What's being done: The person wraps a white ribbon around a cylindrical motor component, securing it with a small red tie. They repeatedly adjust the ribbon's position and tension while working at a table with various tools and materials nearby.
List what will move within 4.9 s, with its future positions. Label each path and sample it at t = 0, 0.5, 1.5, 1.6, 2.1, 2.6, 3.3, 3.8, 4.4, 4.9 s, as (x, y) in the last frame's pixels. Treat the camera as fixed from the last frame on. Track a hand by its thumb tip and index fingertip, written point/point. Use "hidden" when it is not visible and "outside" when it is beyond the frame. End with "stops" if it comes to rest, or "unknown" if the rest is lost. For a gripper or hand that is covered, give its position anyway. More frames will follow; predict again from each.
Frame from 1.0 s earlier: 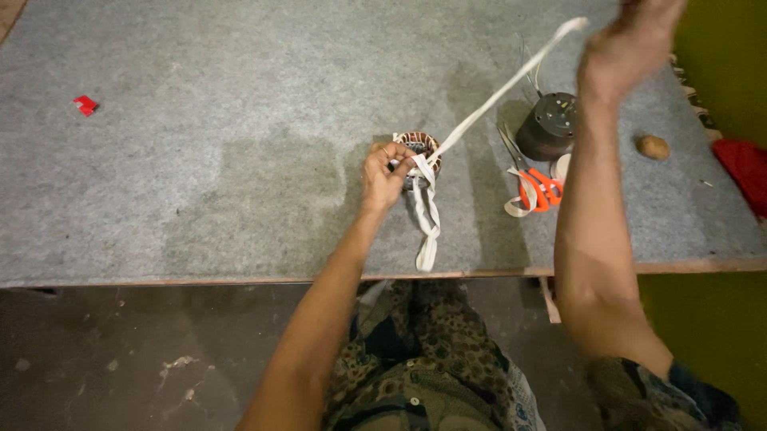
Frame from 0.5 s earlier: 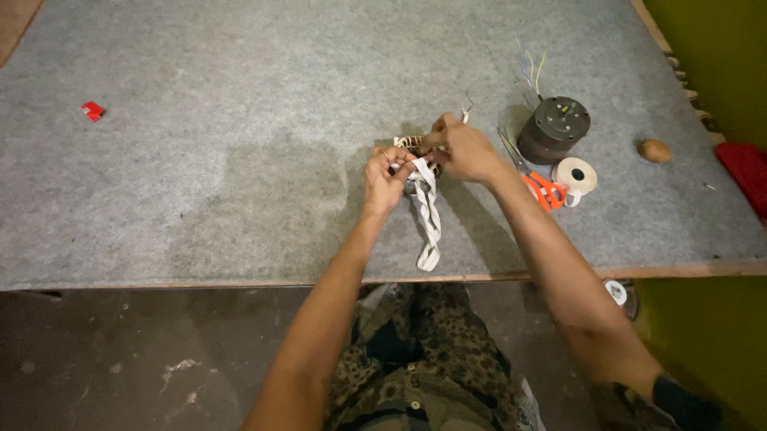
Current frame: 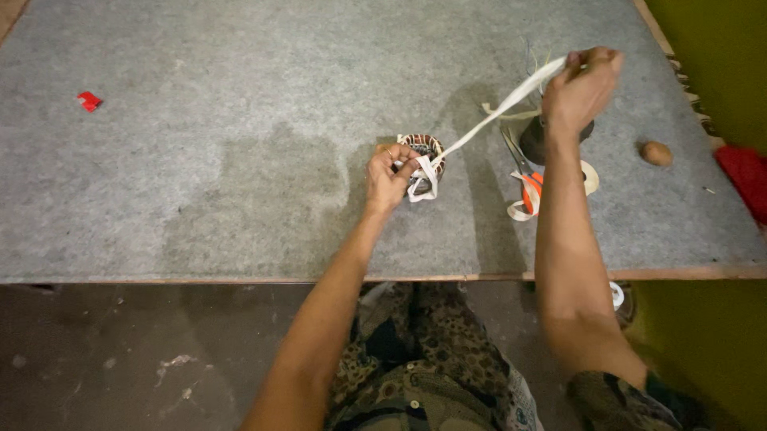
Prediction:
long white ribbon: (482, 125) (428, 177) (449, 107) (444, 136) (475, 125) (434, 143) (432, 144) (482, 127) (486, 132) (434, 139)
left hand: (415, 163)/(414, 157) (417, 164)/(413, 159) (415, 165)/(415, 159) (415, 165)/(415, 159) (419, 169)/(418, 163) (417, 176)/(422, 167) (414, 176)/(424, 168) (418, 174)/(418, 169) (407, 187)/(422, 171) (417, 163)/(415, 143)
right hand: (569, 58)/(576, 61) (434, 163)/(428, 152) (466, 94)/(473, 88) (449, 112)/(453, 98) (430, 160)/(429, 154) (433, 144)/(434, 139) (434, 136)/(438, 136) (435, 134)/(437, 133) (435, 132)/(439, 132) (436, 123)/(435, 122)

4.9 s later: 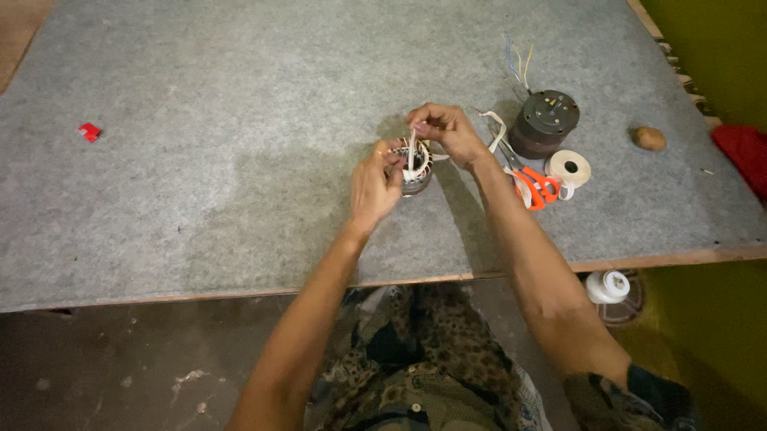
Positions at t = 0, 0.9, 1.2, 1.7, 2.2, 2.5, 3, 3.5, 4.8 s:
long white ribbon: (413, 144) (411, 135) (405, 136) (404, 142) (404, 70) (371, 50) (413, 93) (378, 97) (378, 96)
left hand: (398, 168)/(395, 150) (416, 146)/(410, 146) (408, 139)/(405, 136) (411, 128)/(405, 123) (372, 29)/(371, 25) outside (410, 58)/(398, 63) (415, 193)/(406, 166) (407, 182)/(407, 174)
right hand: (414, 128)/(413, 127) (428, 117)/(427, 111) (419, 154)/(431, 131) (404, 157)/(409, 151) (396, 160)/(403, 164) (390, 169)/(403, 167) (404, 139)/(406, 156) (411, 125)/(418, 142) (394, 126)/(407, 136)

